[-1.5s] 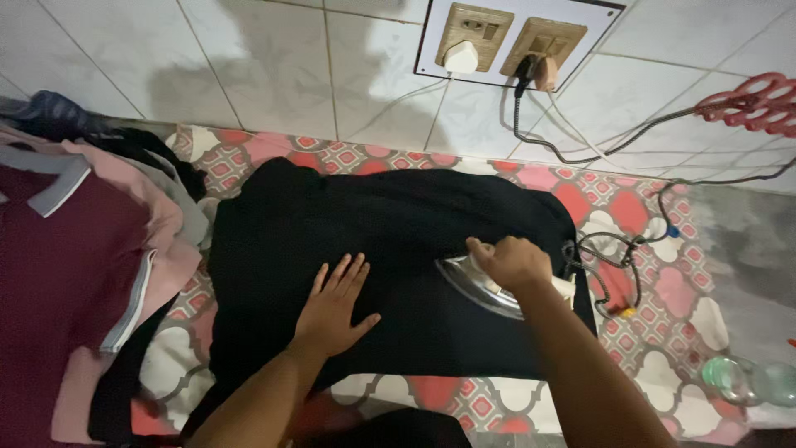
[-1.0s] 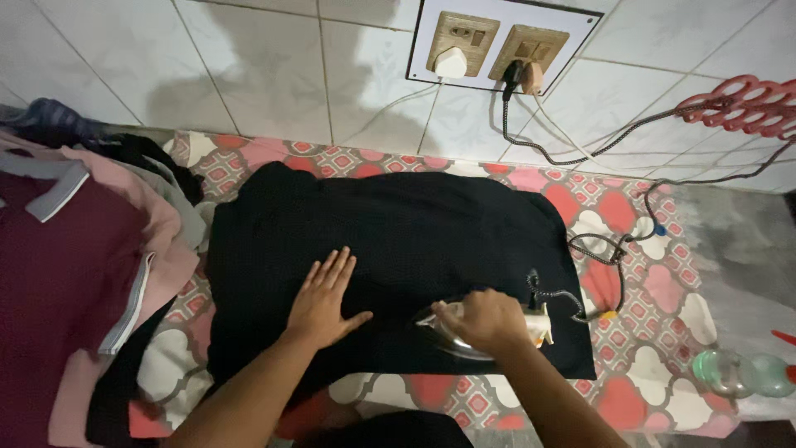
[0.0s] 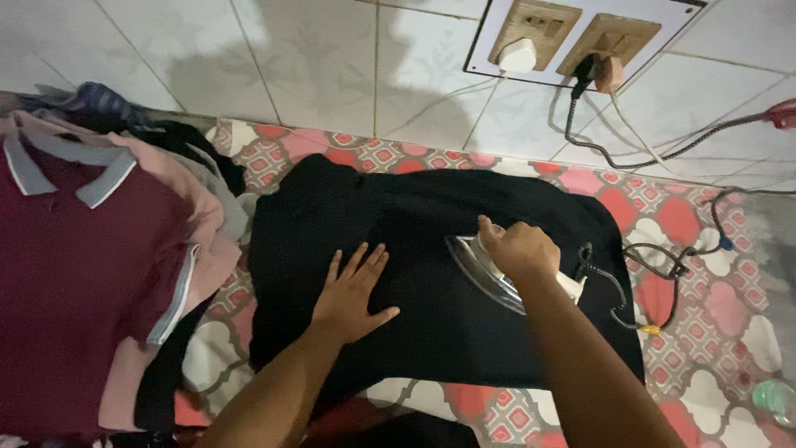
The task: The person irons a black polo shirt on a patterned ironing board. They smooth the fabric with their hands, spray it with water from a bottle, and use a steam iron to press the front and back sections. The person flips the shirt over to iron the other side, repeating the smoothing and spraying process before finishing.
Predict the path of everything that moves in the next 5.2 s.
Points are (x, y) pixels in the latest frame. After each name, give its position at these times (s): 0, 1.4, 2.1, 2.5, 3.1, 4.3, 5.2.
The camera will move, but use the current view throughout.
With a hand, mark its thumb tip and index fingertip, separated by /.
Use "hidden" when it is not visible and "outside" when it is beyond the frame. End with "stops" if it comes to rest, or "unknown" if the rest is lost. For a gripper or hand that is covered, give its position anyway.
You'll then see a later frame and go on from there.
white and chrome corded iron: (512, 271) (466, 269) (447, 311) (429, 323) (407, 264) (371, 273) (336, 298)
left hand: (396, 313)/(383, 255) (355, 297)/(338, 242) (341, 290)/(337, 240) (325, 279)/(322, 241) (319, 274)/(317, 234) (257, 267)/(251, 240) (261, 295)/(253, 255)
right hand: (482, 220)/(507, 251) (428, 223)/(458, 249) (402, 272)/(435, 297) (376, 300)/(414, 325) (368, 220)/(402, 244) (323, 235)/(363, 256) (275, 292)/(325, 297)

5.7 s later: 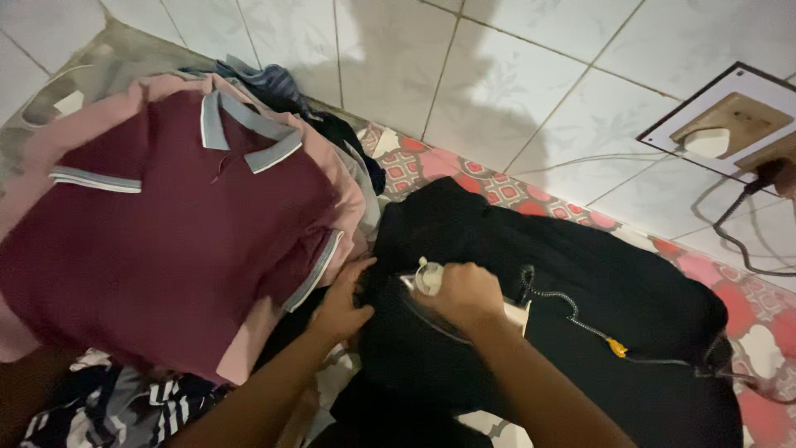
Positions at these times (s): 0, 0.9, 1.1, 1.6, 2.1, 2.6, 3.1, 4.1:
white and chrome corded iron: (460, 305) (445, 327) (446, 322) (445, 286) (479, 345) (541, 367) (603, 387) (693, 427)
left hand: (370, 310)/(374, 260) (351, 282)/(367, 260) (353, 283)/(367, 262) (357, 286)/(360, 265) (382, 286)/(385, 266) (443, 299)/(447, 279) (512, 364)/(509, 313) (538, 391)/(530, 328)
right hand: (411, 293)/(448, 288) (395, 329)/(426, 318) (394, 319)/(428, 311) (401, 283)/(432, 273) (426, 337)/(460, 338) (504, 323)/(530, 345) (583, 339)/(603, 370) (673, 378)/(699, 408)

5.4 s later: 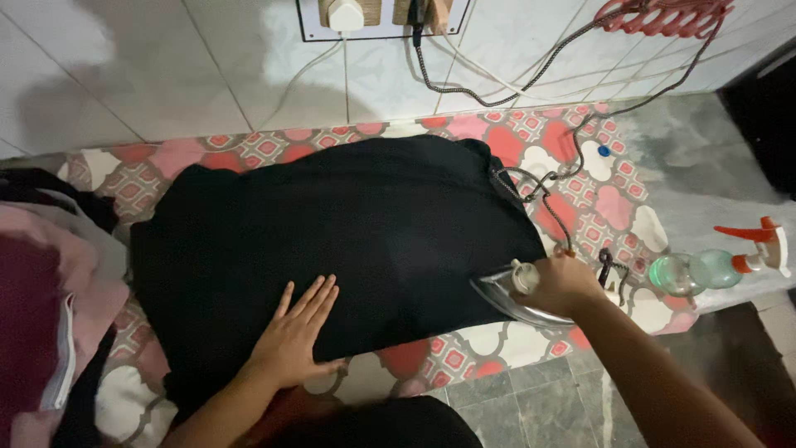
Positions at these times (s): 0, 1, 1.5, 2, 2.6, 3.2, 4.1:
white and chrome corded iron: (541, 292) (501, 295) (478, 313) (449, 310) (422, 329) (398, 331) (464, 319)
left hand: (350, 372)/(335, 286) (339, 381)/(322, 293) (342, 380)/(321, 293) (338, 379)/(318, 295) (330, 381)/(318, 296) (323, 393)/(309, 304) (347, 326)/(322, 292)
right hand: (511, 298)/(537, 285) (477, 317)/(495, 291) (463, 344)/(470, 310) (411, 335)/(441, 308) (391, 370)/(416, 335) (337, 356)/(389, 341) (430, 293)/(464, 309)

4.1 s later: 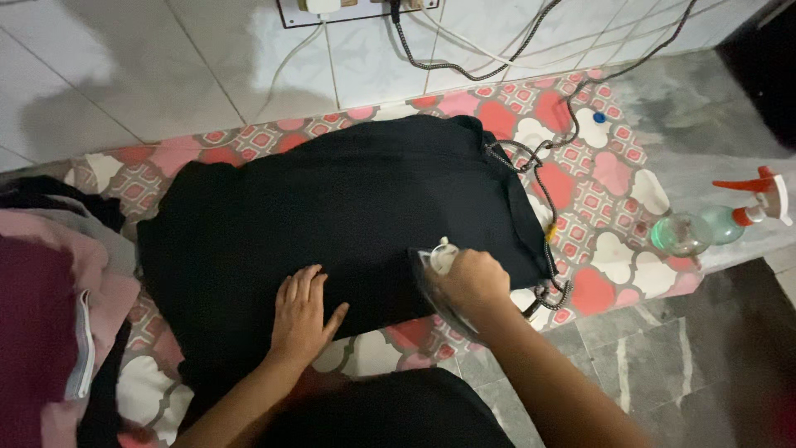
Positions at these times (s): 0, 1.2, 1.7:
white and chrome corded iron: (458, 289) (583, 251) (610, 234)
left hand: (346, 303)/(320, 273) (360, 299)/(336, 255) (358, 299)/(335, 256)
right hand: (423, 265)/(458, 280) (563, 212)/(596, 230) (585, 199)/(617, 213)

